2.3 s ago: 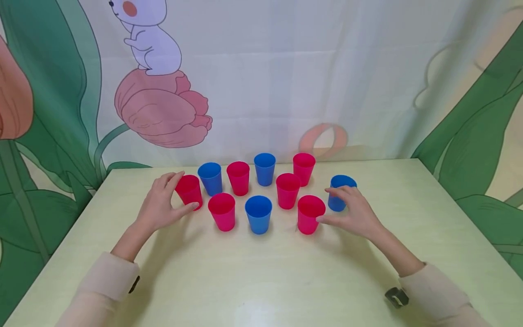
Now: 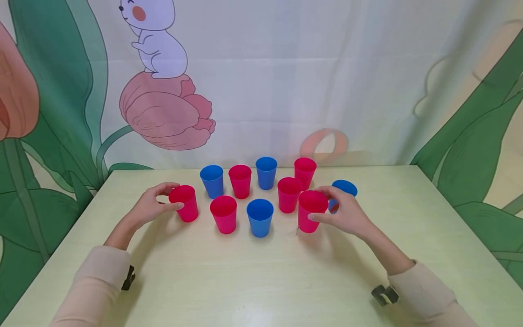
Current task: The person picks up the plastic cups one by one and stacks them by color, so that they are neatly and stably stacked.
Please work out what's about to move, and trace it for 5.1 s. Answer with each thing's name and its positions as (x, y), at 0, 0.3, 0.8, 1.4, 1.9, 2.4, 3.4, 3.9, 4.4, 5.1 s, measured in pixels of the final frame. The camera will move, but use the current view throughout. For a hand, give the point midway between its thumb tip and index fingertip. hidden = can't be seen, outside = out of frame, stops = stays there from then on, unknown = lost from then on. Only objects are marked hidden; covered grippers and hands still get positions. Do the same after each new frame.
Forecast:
red plastic cup: (311, 211) (309, 206) (299, 194) (280, 183) (267, 175) (252, 171) (215, 164) (198, 169) (187, 174) (185, 179)
right hand: (307, 200) (306, 194) (297, 184) (280, 173) (268, 165) (253, 161) (220, 156) (205, 160) (195, 165) (191, 170)

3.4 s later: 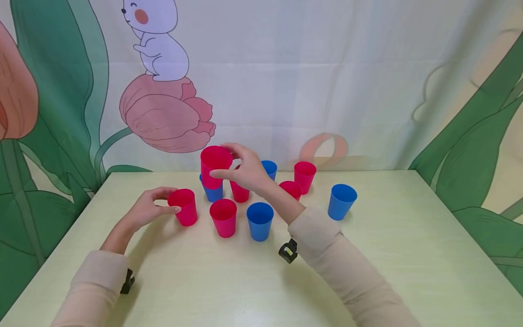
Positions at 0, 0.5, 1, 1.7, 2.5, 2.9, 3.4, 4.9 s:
red plastic cup: (216, 167) (199, 171) (187, 176) (184, 181) (181, 189) (181, 193) stops
right hand: (221, 159) (206, 163) (195, 168) (191, 172) (189, 180) (188, 185) (188, 191) (202, 188)

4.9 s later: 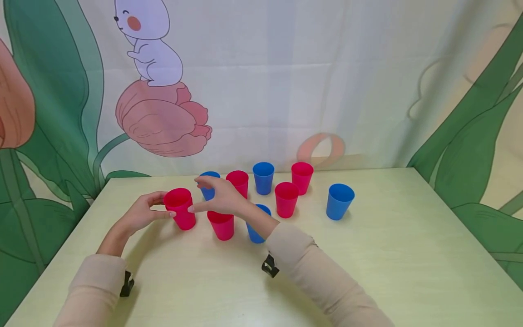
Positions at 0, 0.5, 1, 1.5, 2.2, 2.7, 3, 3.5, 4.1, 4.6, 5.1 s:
red plastic cup: (221, 225) (221, 225) (222, 221) (222, 222) (218, 217) (215, 208) (213, 203) (207, 193) (196, 184) (188, 179) (179, 179)
right hand: (199, 191) (212, 197) (221, 206) (223, 209) (221, 206) (218, 198) (216, 192) (211, 183) (200, 175) (192, 170) (185, 170)

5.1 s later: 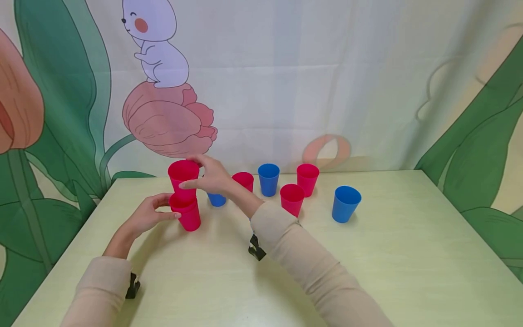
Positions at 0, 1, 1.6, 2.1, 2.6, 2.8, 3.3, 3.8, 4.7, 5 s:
red plastic cup: (185, 180) (183, 192) stops
right hand: (190, 171) (189, 185) (191, 191) (190, 187) (195, 180) (198, 179) (206, 177) (217, 179) (254, 182) (267, 184)

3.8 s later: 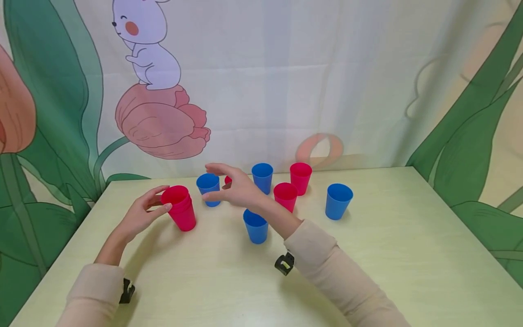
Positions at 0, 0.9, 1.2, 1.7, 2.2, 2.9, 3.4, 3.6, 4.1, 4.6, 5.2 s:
red plastic cup: (285, 196) (285, 196) (285, 196) (285, 196) (285, 199) (285, 200) (285, 197) (284, 195) (280, 189) (275, 183) (265, 179)
right hand: (210, 179) (246, 181) (260, 183) (279, 186) (285, 188) (285, 190) (285, 187) (285, 184) (282, 180) (274, 175) (265, 169)

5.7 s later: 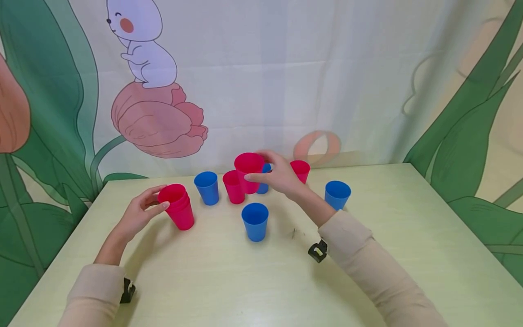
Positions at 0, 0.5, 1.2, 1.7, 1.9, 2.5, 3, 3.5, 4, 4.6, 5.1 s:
red plastic cup: (249, 173) (234, 169) (210, 169) (194, 167) (188, 166) (178, 170) (171, 175) (172, 179) (173, 184) (172, 189) (172, 191)
right hand: (251, 164) (238, 161) (215, 160) (202, 157) (195, 157) (186, 160) (179, 165) (180, 169) (181, 176) (179, 182) (181, 186)

